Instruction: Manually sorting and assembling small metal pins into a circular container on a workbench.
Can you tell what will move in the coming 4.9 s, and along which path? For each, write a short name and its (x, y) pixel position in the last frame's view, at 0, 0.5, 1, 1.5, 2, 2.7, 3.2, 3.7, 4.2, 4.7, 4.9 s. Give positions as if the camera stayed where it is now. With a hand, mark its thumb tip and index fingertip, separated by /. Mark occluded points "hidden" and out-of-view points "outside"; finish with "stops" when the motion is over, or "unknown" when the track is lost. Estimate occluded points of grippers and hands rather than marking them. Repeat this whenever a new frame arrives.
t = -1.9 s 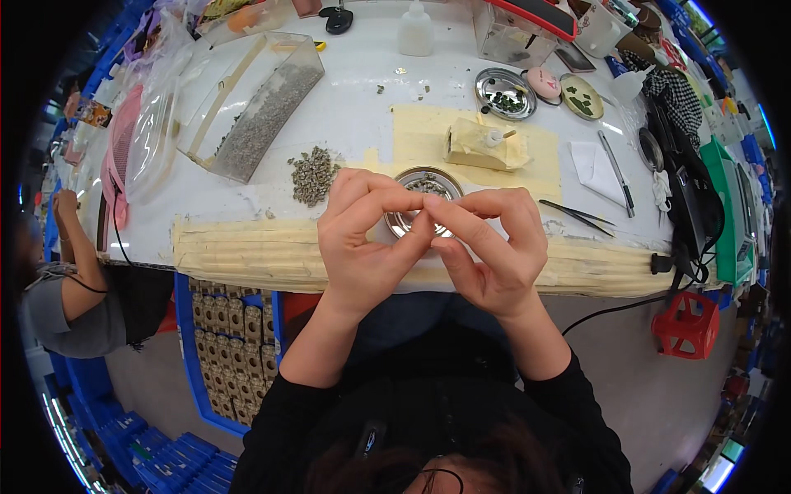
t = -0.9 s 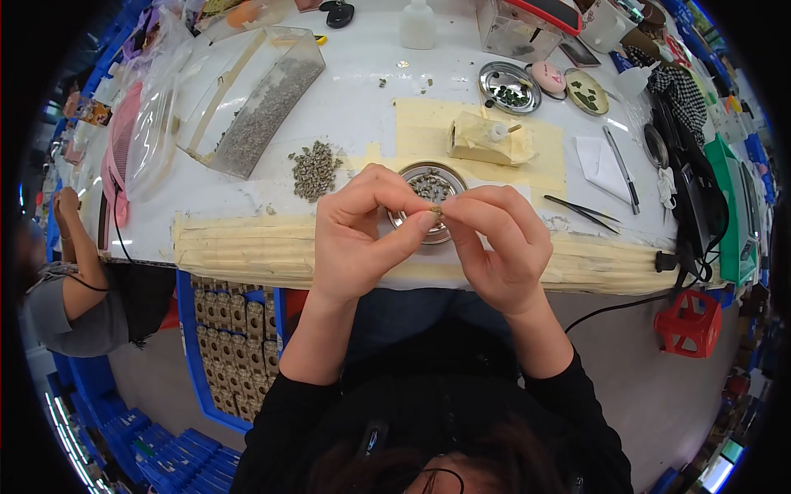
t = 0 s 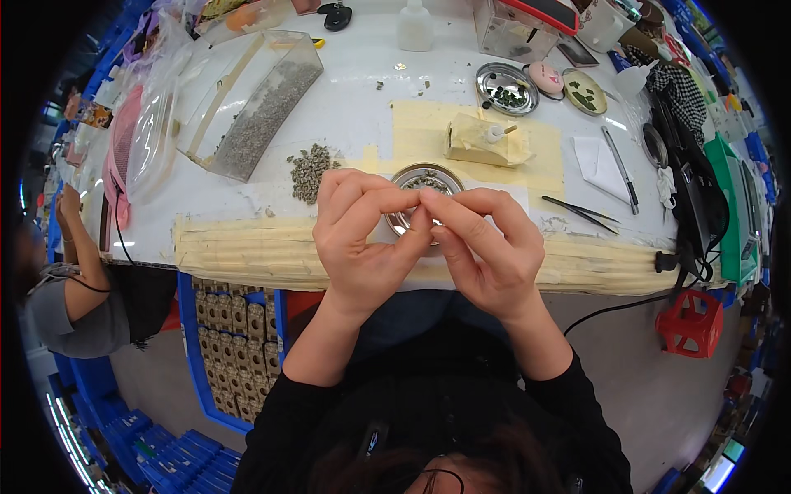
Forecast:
small metal pin: (421, 201) (441, 205) (452, 210) (425, 206) (447, 211) (454, 217) (457, 208) (440, 200) (450, 208) (446, 203) (432, 205)
left hand: (421, 205)/(416, 198) (428, 214)/(436, 203) (432, 219)/(444, 209) (425, 210)/(422, 203) (433, 218)/(439, 210) (437, 224)/(446, 216) (446, 217)/(446, 203) (430, 204)/(429, 195) (429, 215)/(440, 203) (432, 211)/(434, 199) (422, 206)/(428, 196)
right hand: (434, 223)/(431, 188) (475, 208)/(435, 196) (459, 214)/(452, 206) (436, 227)/(434, 195) (449, 210)/(456, 204) (455, 213)/(456, 219) (460, 203)/(464, 206) (456, 212)/(450, 187) (473, 207)/(443, 199) (446, 216)/(452, 193) (441, 221)/(440, 192)

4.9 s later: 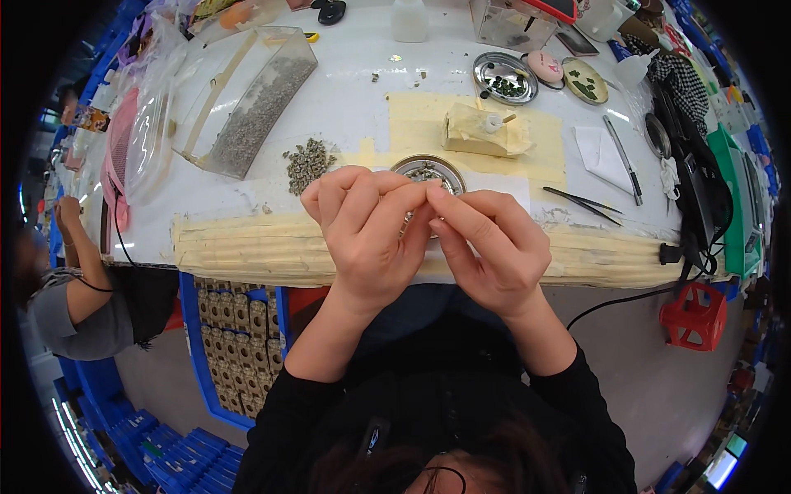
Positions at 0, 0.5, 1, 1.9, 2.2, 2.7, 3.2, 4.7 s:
small metal pin: (430, 198) (440, 189) (454, 204) (440, 192) (457, 202) (437, 191) stops
left hand: (420, 199)/(425, 188) (428, 201)/(426, 188) (436, 210)/(442, 202) (429, 200)/(424, 189) (432, 214)/(442, 199) (429, 202)/(429, 187) stops
right hand: (439, 214)/(437, 184) (448, 210)/(444, 176) (463, 202)/(449, 204) (446, 205)/(447, 176) (460, 210)/(441, 206) (439, 213)/(442, 184) (443, 208)/(445, 179) (439, 214)/(440, 184)

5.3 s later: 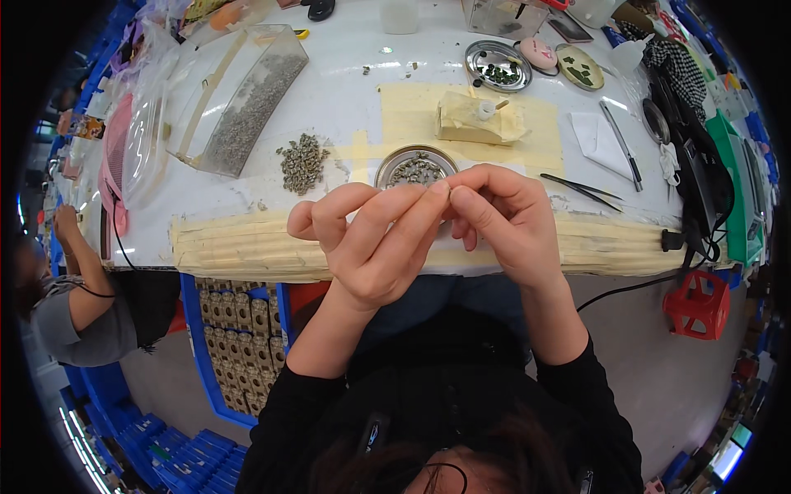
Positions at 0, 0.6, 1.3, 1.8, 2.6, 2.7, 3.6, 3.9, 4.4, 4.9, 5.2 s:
small metal pin: (449, 189) (423, 185) (448, 189) (426, 186) (437, 184) (438, 183) (439, 185) (440, 185) (440, 185) (402, 188) hidden
left hand: (429, 205)/(435, 192) (423, 187)/(420, 181) (432, 198)/(436, 186) (422, 191)/(422, 181) (427, 194)/(425, 186) (425, 193)/(423, 185) (425, 194)/(429, 185) (424, 193)/(427, 184) (425, 193)/(429, 184) (393, 200)/(391, 190) (354, 179)/(353, 168)
right hand: (454, 198)/(440, 189) (435, 205)/(431, 174) (456, 190)/(443, 184) (436, 207)/(433, 175) (451, 194)/(438, 172) (454, 195)/(440, 172) (450, 200)/(435, 180) (452, 197)/(440, 179) (450, 197)/(438, 179) (465, 182)/(460, 170) (467, 183)/(459, 171)

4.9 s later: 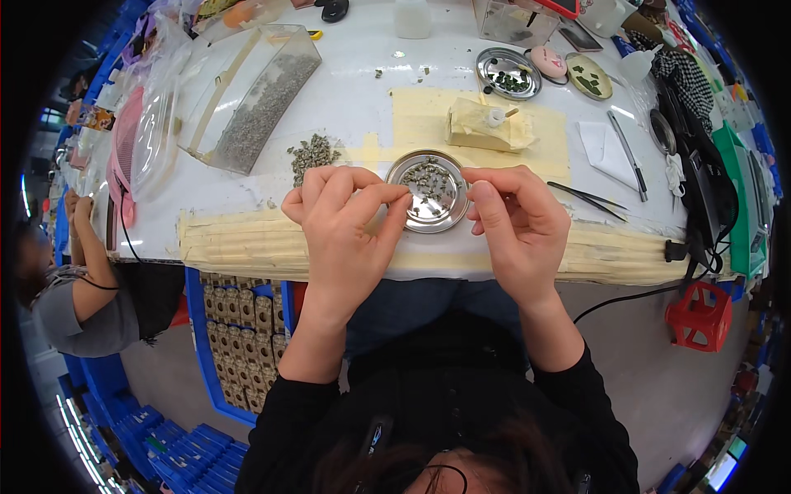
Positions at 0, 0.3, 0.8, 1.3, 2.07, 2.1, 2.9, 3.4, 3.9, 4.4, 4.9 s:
small metal pin: hidden hidden hidden (342, 134) (455, 199) (454, 199) (458, 197) (465, 198) (454, 188) (451, 183) (446, 184)
left hand: (401, 203)/(399, 193) (364, 181)/(363, 170) (339, 155)/(332, 155) (340, 144)/(333, 139) (443, 202)/(414, 184) (443, 203)/(417, 184) (444, 208)/(444, 192) (445, 200)/(450, 189) (440, 194)/(442, 184) (438, 191)/(436, 181) (433, 188)/(434, 178)
right hand: (473, 188)/(468, 176) (475, 189)/(467, 177) (474, 190)/(466, 178) (469, 189)/(462, 180) (458, 205)/(459, 191) (457, 205)/(460, 192) (461, 202)/(465, 192) (466, 199)/(467, 194) (467, 196)/(465, 183) (469, 195)/(467, 178) (521, 119)/(526, 106)

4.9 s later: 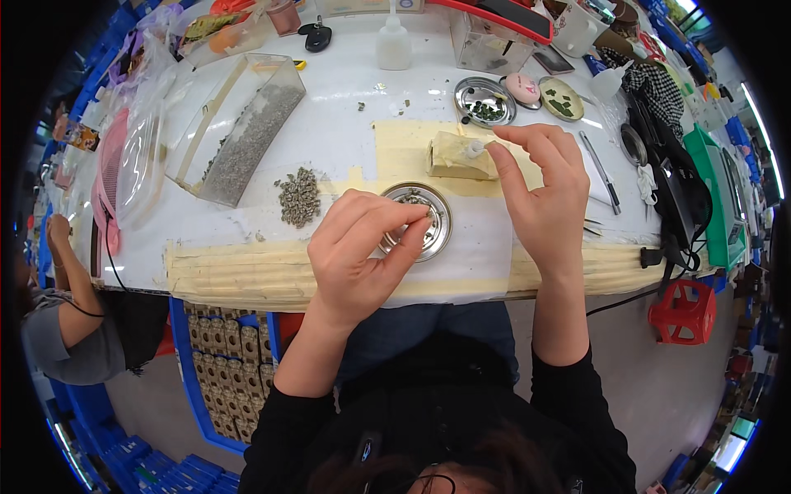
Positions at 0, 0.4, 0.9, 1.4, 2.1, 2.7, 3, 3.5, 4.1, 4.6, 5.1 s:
left hand: (418, 219)/(418, 210) (419, 222)/(417, 213) (420, 221)/(420, 212) (413, 218)/(411, 209) (327, 222)/(325, 205) outside outside outside outside stops
right hand: (498, 148)/(502, 136) (505, 171)/(511, 162) (516, 171)/(504, 167) (498, 141)/(506, 127) outside outside outside outside stops

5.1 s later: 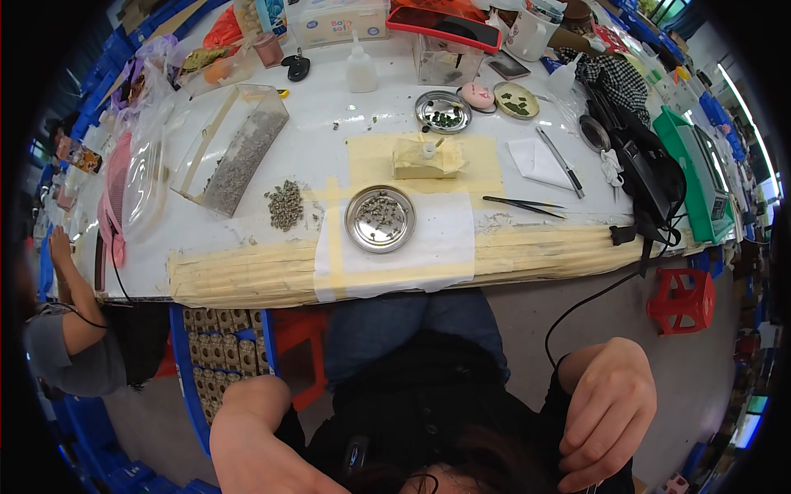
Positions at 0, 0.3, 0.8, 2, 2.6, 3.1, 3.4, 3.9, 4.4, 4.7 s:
black neckband earphones: (356, 456) (356, 456) (356, 452) hidden (689, 482) (737, 337) (759, 361) hidden hidden hidden

